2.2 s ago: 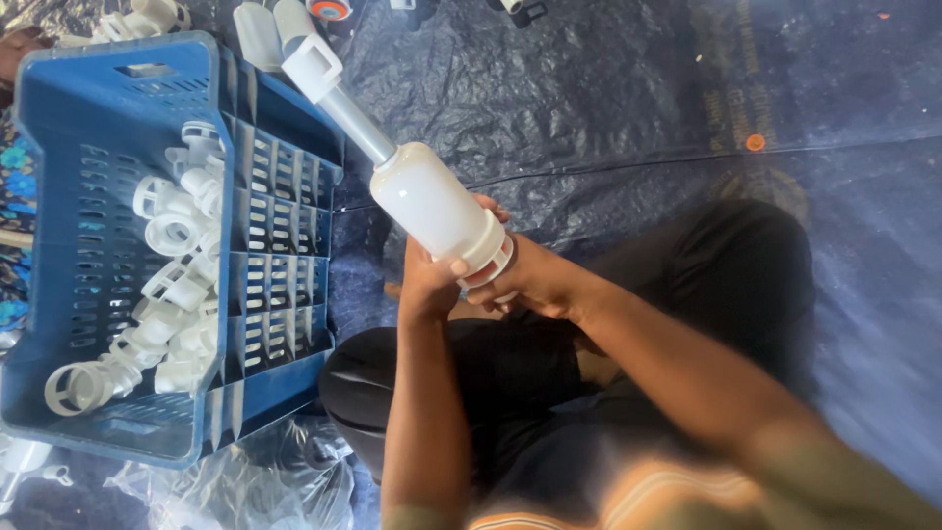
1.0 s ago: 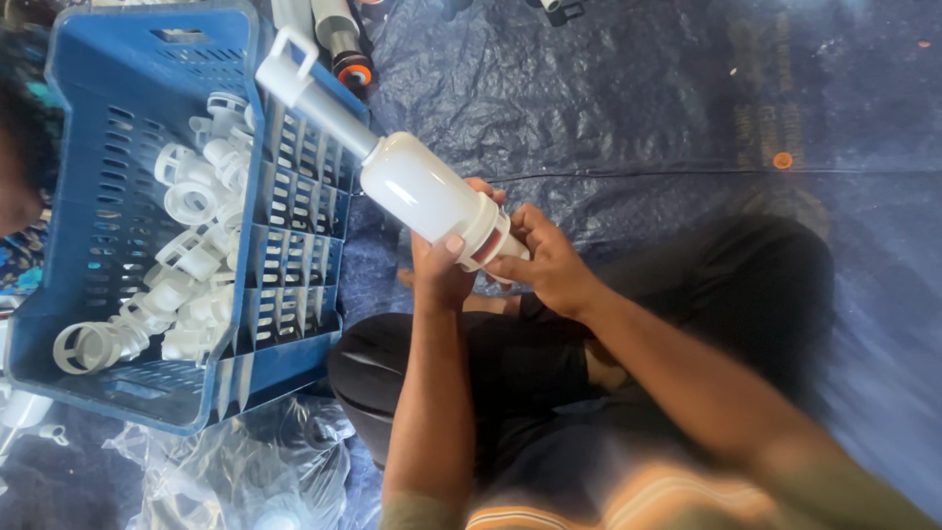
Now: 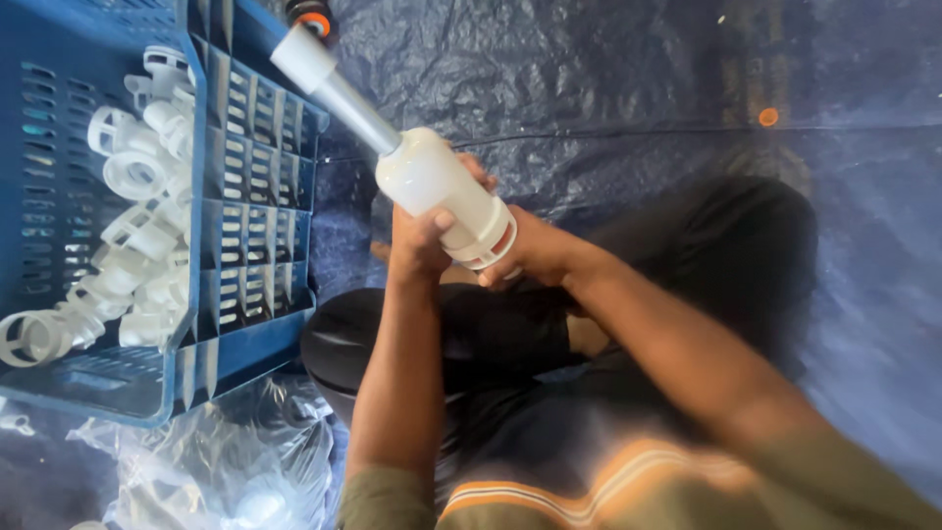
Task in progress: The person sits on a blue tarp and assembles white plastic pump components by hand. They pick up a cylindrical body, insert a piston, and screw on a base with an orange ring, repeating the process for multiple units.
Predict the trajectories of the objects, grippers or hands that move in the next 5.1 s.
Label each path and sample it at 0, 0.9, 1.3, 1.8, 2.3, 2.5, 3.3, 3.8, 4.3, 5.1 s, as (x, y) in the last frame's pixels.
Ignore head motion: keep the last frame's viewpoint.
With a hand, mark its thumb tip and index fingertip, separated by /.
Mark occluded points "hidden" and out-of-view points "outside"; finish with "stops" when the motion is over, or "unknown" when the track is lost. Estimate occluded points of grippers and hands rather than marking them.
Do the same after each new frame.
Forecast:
white pump assembly with slotted base: (431, 184) (446, 167) (443, 187) (451, 158) (456, 152) (461, 146) (474, 135) (474, 161) (453, 141) (471, 138)
left hand: (448, 215)/(447, 149) (450, 198)/(422, 128) (455, 217)/(452, 141) (460, 187)/(467, 123) (462, 139)/(424, 136) (478, 141)/(423, 140) (487, 159)/(448, 115) (466, 191)/(506, 143) (423, 126)/(437, 126) (501, 144)/(435, 118)
right hand: (478, 275)/(462, 235) (467, 254)/(472, 211) (461, 278)/(463, 241) (477, 260)/(472, 231) (476, 222)/(483, 197) (479, 213)/(496, 178) (497, 200)/(499, 179) (521, 260)/(497, 255) (487, 225)/(479, 210) (494, 217)/(490, 200)

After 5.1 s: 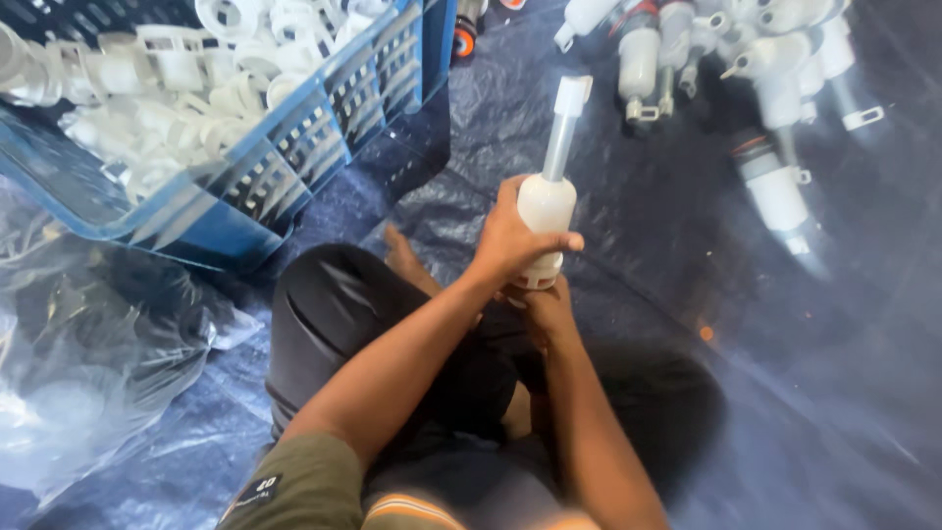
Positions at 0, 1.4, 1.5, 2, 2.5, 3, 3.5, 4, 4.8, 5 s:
white pump assembly with slotted base: (545, 213) (553, 243) (555, 251) (533, 224) (552, 215) (558, 201) (528, 202) (603, 201) (595, 236) (593, 242)
left hand: (582, 238)/(534, 181) (561, 276)/(582, 209) (550, 281)/(591, 220) (533, 225)/(559, 196) (585, 232)/(549, 181) (567, 234)/(568, 180) (528, 188)/(507, 178) outside (75, 230)/(51, 231) (38, 238)/(11, 265)
right hand: (506, 279)/(510, 265) (495, 326)/(503, 298) (496, 336)/(498, 305) (494, 305)/(491, 285) (515, 261)/(539, 250) (512, 284)/(521, 249) (609, 229)/(595, 213) (562, 244)/(545, 242) (592, 255)/(579, 251) (593, 258)/(576, 254)

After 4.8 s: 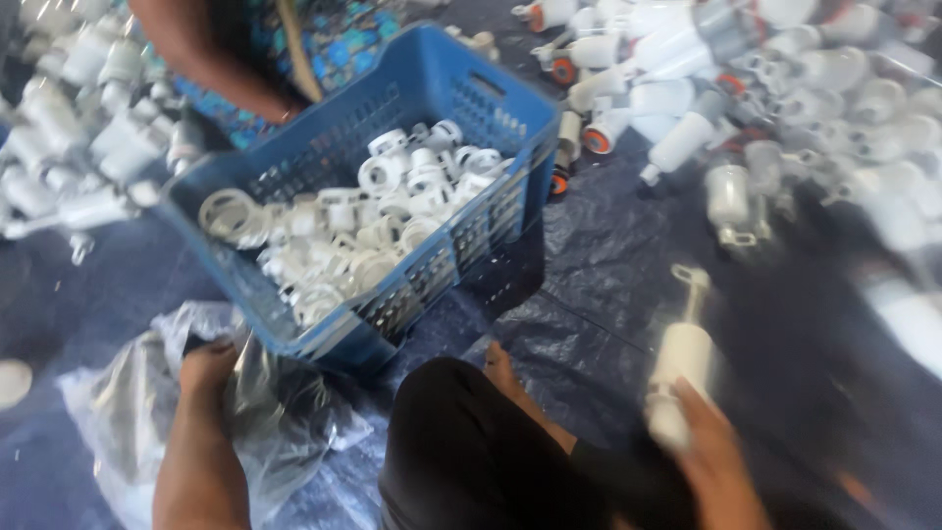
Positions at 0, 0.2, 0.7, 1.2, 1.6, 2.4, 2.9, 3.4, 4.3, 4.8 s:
white pump assembly with slotted base: (681, 365) (680, 372) (670, 371) (668, 392) (651, 383) (641, 368) (673, 371) (663, 368) (663, 371) (553, 368)
black rubber washer: hidden (188, 344) (262, 386) (680, 414) (646, 391) (640, 373) (676, 374) (663, 370) (664, 373) (547, 456)
left hand: (245, 335)/(228, 334) (220, 339)/(197, 359) (242, 386)/(244, 402) (675, 413)/(665, 399) (632, 370)/(639, 374) (622, 348)/(631, 336) (659, 371)/(665, 345) (651, 371)/(656, 344) (640, 373)/(654, 351) (527, 393)/(547, 357)
right hand: (679, 386)/(665, 380) (681, 389)/(662, 383) (674, 387)/(654, 381) (723, 409)/(671, 379) (674, 390)/(674, 362) (638, 387)/(646, 349) (680, 391)/(692, 338) (661, 389)/(685, 340) (650, 393)/(677, 339) (606, 456)/(633, 416)

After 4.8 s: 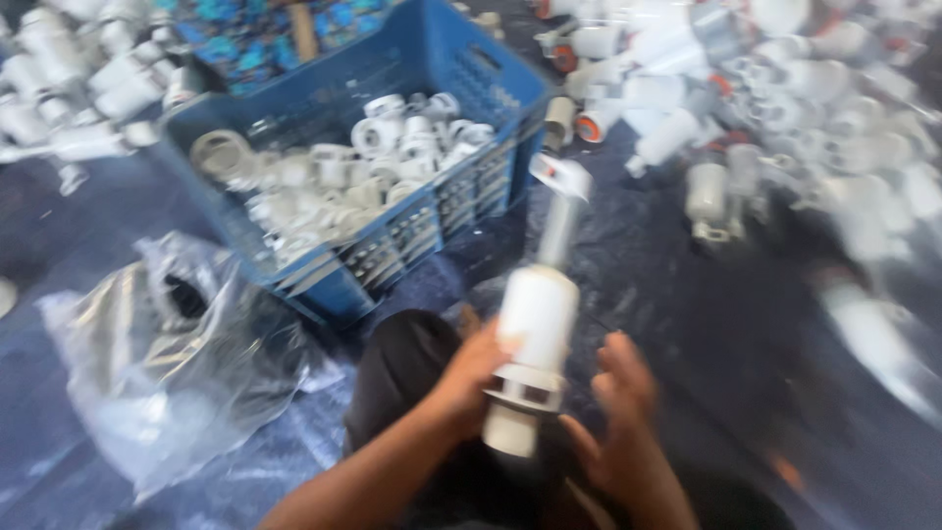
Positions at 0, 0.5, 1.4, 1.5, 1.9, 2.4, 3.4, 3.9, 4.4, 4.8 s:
white pump assembly with slotted base: (536, 324) outside hidden hidden hidden hidden hidden hidden hidden hidden
black rubber washer: (520, 403) (82, 334) hidden hidden hidden hidden hidden hidden hidden hidden
white pump body with orange ring: (708, 193) (708, 193) (708, 193) (708, 193) (708, 193) (708, 193) (625, 312) (694, 338) (639, 317) (625, 307)
left hand: (508, 341)/(532, 315) outside (634, 384)/(627, 316) (651, 384)/(633, 321) (601, 306)/(607, 319) (637, 329)/(631, 311) (616, 297)/(587, 269) (633, 361)/(630, 303) (633, 337)/(594, 318) (605, 331)/(610, 326)
right hand: (574, 407)/(605, 367) (570, 398)/(572, 363) (770, 376)/(685, 280) (771, 381)/(687, 285) (613, 348)/(612, 276) (687, 243)/(708, 219) (625, 311)/(612, 311) (667, 344)/(694, 302) (654, 339)/(673, 333) (618, 348)/(626, 335)

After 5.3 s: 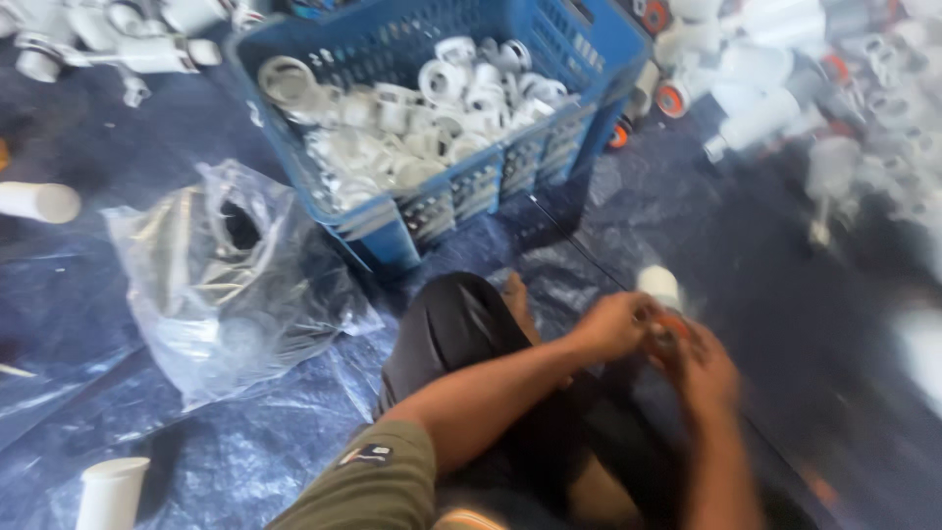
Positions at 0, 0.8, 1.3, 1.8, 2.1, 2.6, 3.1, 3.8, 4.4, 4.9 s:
white pump body with orange ring: (661, 299) (663, 300) (648, 306) (635, 311) (648, 309) (625, 306) (641, 286) stops
white slotted pump base: hidden hidden hidden hidden hidden outside (629, 329) (635, 338) (639, 338) (626, 347)
left hand: (649, 316)/(653, 304) (665, 326)/(664, 310) (694, 241)/(683, 224) unknown
right hand: (674, 324)/(671, 311) (677, 330)/(681, 313) (632, 334)/(644, 319) (628, 338)/(643, 323) (636, 350)/(650, 329) (625, 346)/(639, 331) (663, 327)/(651, 311) (664, 335)/(667, 315) (666, 335)/(666, 318) (646, 341)/(652, 316)

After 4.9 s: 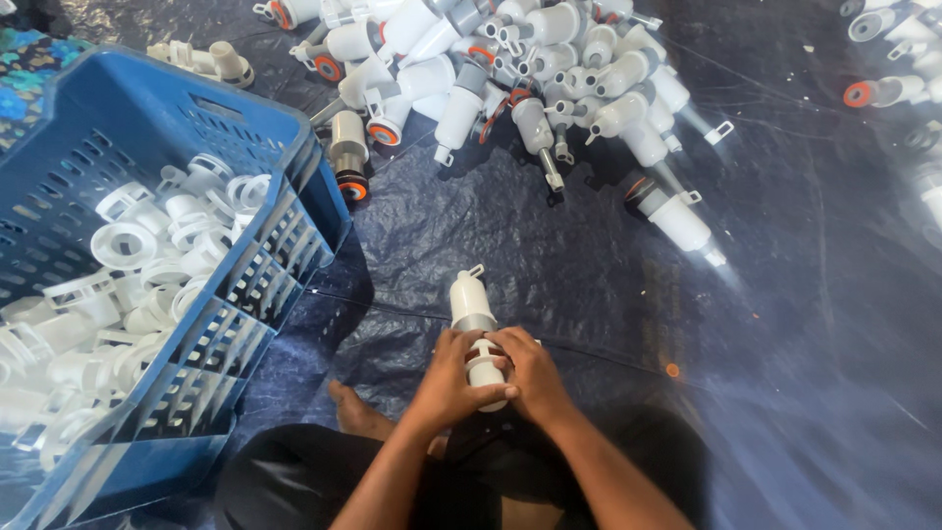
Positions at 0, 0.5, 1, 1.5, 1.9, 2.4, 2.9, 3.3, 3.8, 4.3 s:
left hand: (508, 388)/(482, 330) (478, 359)/(474, 342) (476, 358)/(475, 340) (478, 359)/(474, 345) (485, 358)/(478, 339) (495, 362)/(484, 346) (494, 363)/(485, 346) (482, 353)/(474, 336) stops

